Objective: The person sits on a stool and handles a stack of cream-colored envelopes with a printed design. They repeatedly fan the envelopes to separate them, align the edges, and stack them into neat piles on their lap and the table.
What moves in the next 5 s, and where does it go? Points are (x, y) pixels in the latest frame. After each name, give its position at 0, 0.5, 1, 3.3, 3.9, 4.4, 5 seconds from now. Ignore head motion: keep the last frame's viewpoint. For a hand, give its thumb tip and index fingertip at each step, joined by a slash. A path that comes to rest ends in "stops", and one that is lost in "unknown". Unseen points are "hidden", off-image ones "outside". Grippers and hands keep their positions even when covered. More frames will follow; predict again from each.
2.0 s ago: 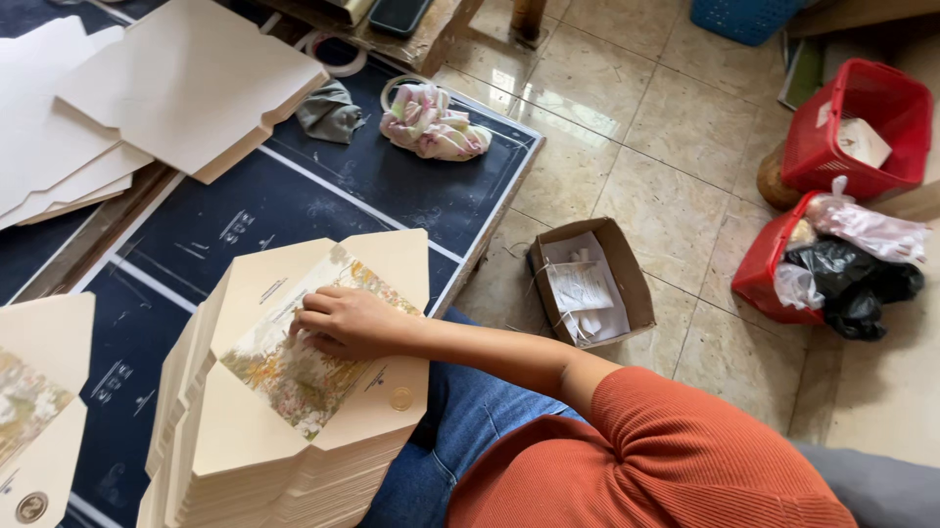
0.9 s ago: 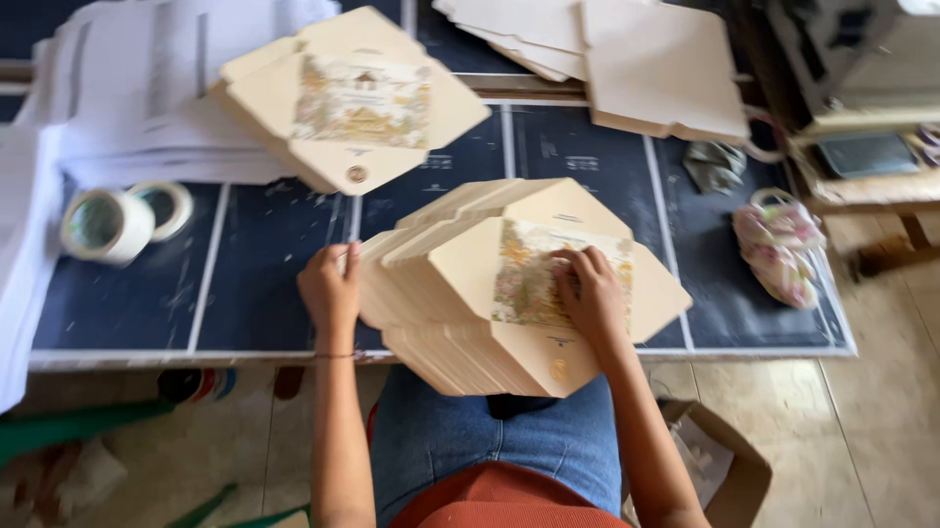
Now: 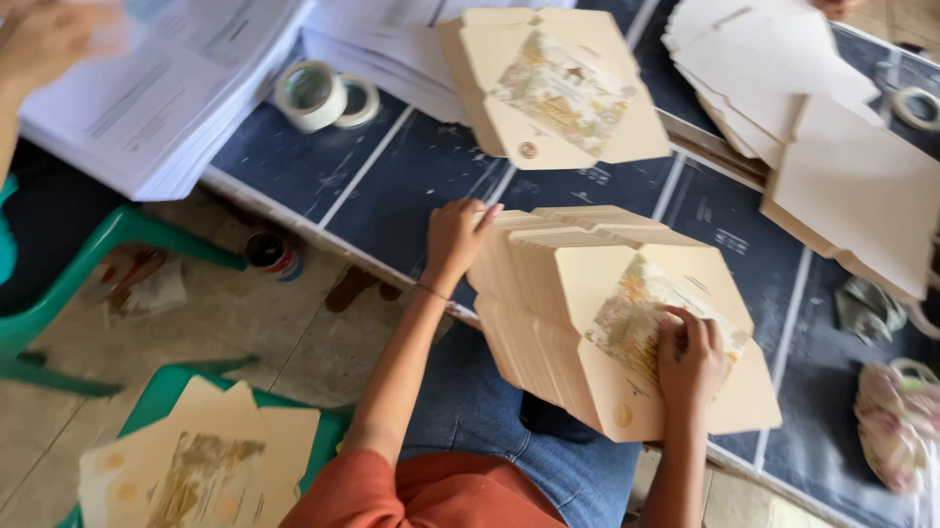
left hand: (508, 212)/(491, 215) (504, 211)/(492, 213) (502, 214)/(488, 220) (662, 350)/(675, 305) (627, 330)/(655, 245) (507, 260)/(458, 228) (547, 259)/(536, 249)
right hand: (665, 326)/(673, 312) (670, 327)/(676, 315) (667, 333)/(673, 318) outside (780, 437)/(832, 316) (638, 283)/(658, 248) (641, 293)/(661, 258)

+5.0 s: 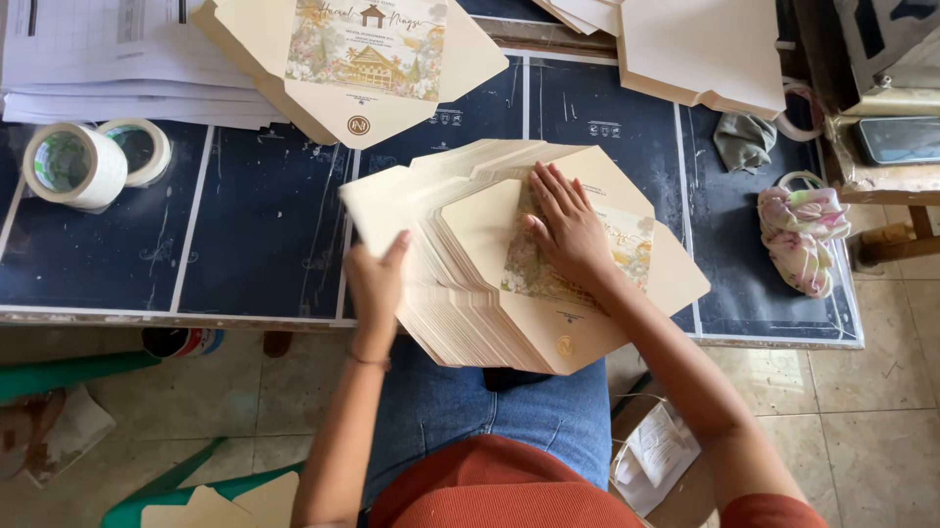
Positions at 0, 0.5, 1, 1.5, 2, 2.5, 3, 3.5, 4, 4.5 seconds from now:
thick stack of cream printed envelopes: (524, 257) (524, 253) (555, 258) (542, 253) (541, 247) (550, 255) stops
left hand: (419, 240)/(405, 234) (398, 226)/(391, 226) (421, 237)/(411, 238) (398, 227)/(400, 193) (405, 229)/(412, 184) (407, 236)/(404, 196) (408, 228)/(409, 205) (421, 246)/(415, 209) (388, 242)/(362, 164) (432, 246)/(419, 208)
right hand: (529, 227)/(534, 183) (552, 227)/(562, 187) (447, 157)/(420, 152) (421, 141)/(439, 182) (433, 138)/(444, 174) (422, 143)/(410, 184) (432, 147)/(404, 194) (438, 140)/(417, 190) (421, 156)/(387, 181) (445, 139)/(416, 190)

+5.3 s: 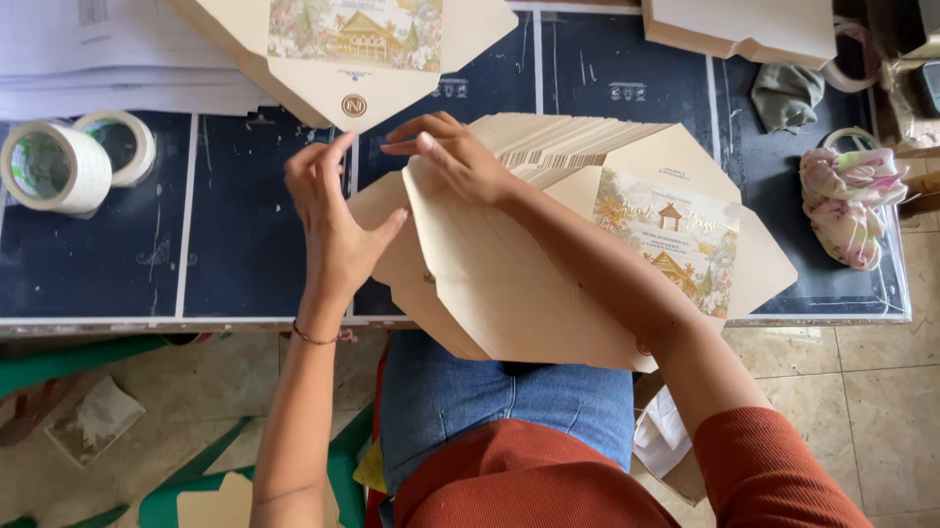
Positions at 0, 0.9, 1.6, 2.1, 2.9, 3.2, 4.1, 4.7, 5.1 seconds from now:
left hand: (409, 216)/(366, 152) (423, 226)/(401, 175) (455, 228)/(439, 190) (426, 219)/(412, 176) (455, 221)/(446, 192) (430, 220)/(403, 167) (455, 225)/(433, 167) (491, 220)/(472, 192) (465, 221)/(453, 191)
right hand: (425, 141)/(392, 161) (445, 120)/(418, 174) (463, 104)/(438, 180) (435, 124)/(422, 180) (464, 105)/(466, 176) (432, 140)/(422, 185) (449, 125)/(450, 183) (474, 113)/(490, 181) (471, 114)/(471, 182)

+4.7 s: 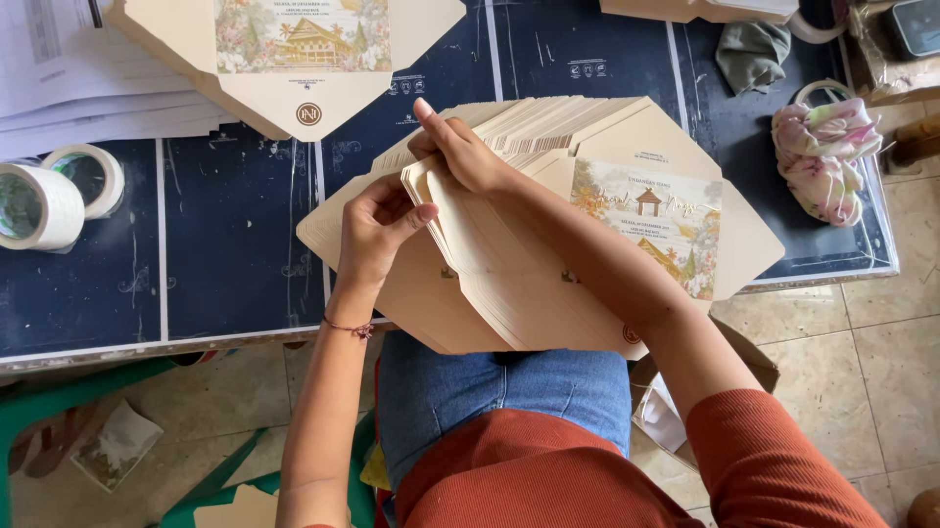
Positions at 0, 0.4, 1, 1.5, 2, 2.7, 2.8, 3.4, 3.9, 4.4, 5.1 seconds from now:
thick stack of cream printed envelopes: (543, 229) (545, 228) (550, 228) (555, 229) (566, 227) (569, 228) (570, 226) (576, 226) (582, 225) (586, 223) (594, 222)
left hand: (447, 213)/(428, 187) (424, 217)/(408, 188) (459, 218)/(447, 190) (434, 218)/(410, 166) (476, 214)/(467, 192) (453, 208)/(452, 182) (462, 207)/(465, 188) (482, 206)/(477, 189) (490, 203)/(480, 185) (499, 202)/(492, 186) (520, 209)/(506, 182)
right hand: (413, 108)/(443, 174) (409, 110)/(423, 178) (435, 103)/(470, 158) (424, 113)/(419, 176) (456, 94)/(489, 155) (444, 103)/(462, 169) (450, 100)/(489, 151) (475, 84)/(508, 145) (475, 85)/(507, 149) (501, 72)/(526, 139) (517, 66)/(538, 138)

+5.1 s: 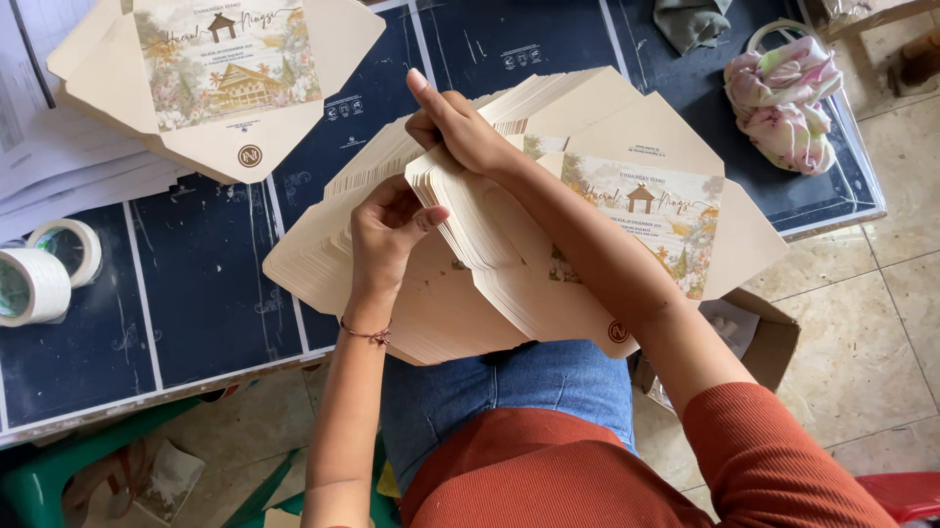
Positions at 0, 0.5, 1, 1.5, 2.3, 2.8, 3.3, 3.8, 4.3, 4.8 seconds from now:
left hand: (448, 219)/(433, 193) (434, 213)/(427, 186) (463, 218)/(448, 199) (458, 215)/(453, 193) (475, 215)/(464, 194) (459, 211)/(462, 191) (462, 210)/(462, 200) (460, 210)/(469, 195) (478, 213)/(473, 200) (469, 208)/(467, 181)
right hand: (407, 82)/(453, 146) (409, 78)/(450, 148) (408, 85)/(456, 154) (420, 74)/(465, 148) (426, 77)/(463, 158) (427, 69)/(463, 153) (425, 70)/(461, 154) (423, 85)/(471, 161) (433, 71)/(473, 158) (437, 66)/(466, 154)

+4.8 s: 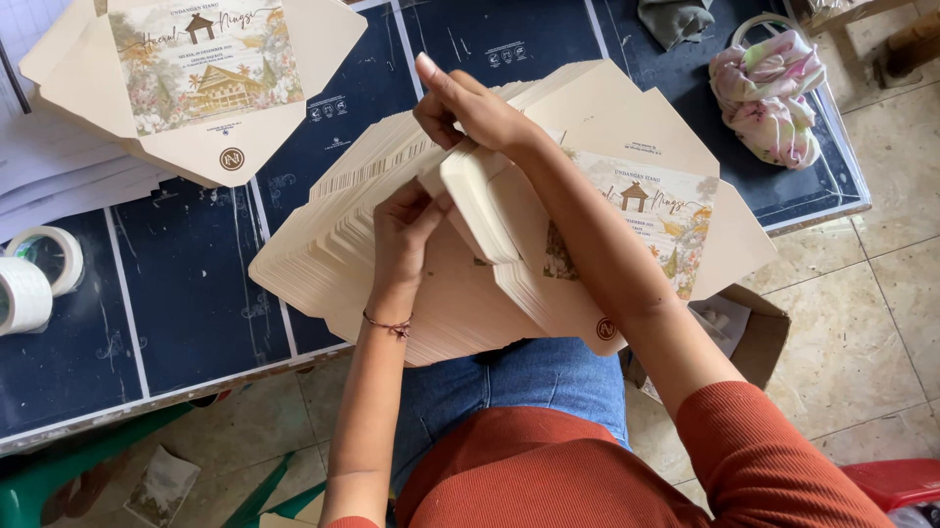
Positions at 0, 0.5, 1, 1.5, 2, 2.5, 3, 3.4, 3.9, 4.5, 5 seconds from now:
thick stack of cream printed envelopes: (514, 216) (515, 215) (515, 217) (517, 216) (518, 215) (521, 216) (525, 214) (525, 213) (527, 214) (523, 215) (498, 229)
left hand: (450, 208)/(448, 180) (476, 212)/(464, 186) (470, 208)/(468, 189) (458, 203)/(464, 178) (478, 204)/(476, 179) (458, 202)/(456, 170) (489, 204)/(485, 175) (465, 204)/(448, 162) (501, 205)/(489, 166) (486, 198)/(486, 171) (502, 202)/(485, 199)
right hand: (411, 64)/(445, 153) (412, 79)/(461, 157) (415, 71)/(464, 153) (412, 82)/(454, 162) (425, 66)/(462, 158) (415, 78)/(440, 161) (439, 60)/(461, 159) (434, 59)/(440, 151) (443, 52)/(460, 155) (440, 50)/(461, 156) (431, 8)/(400, 90)

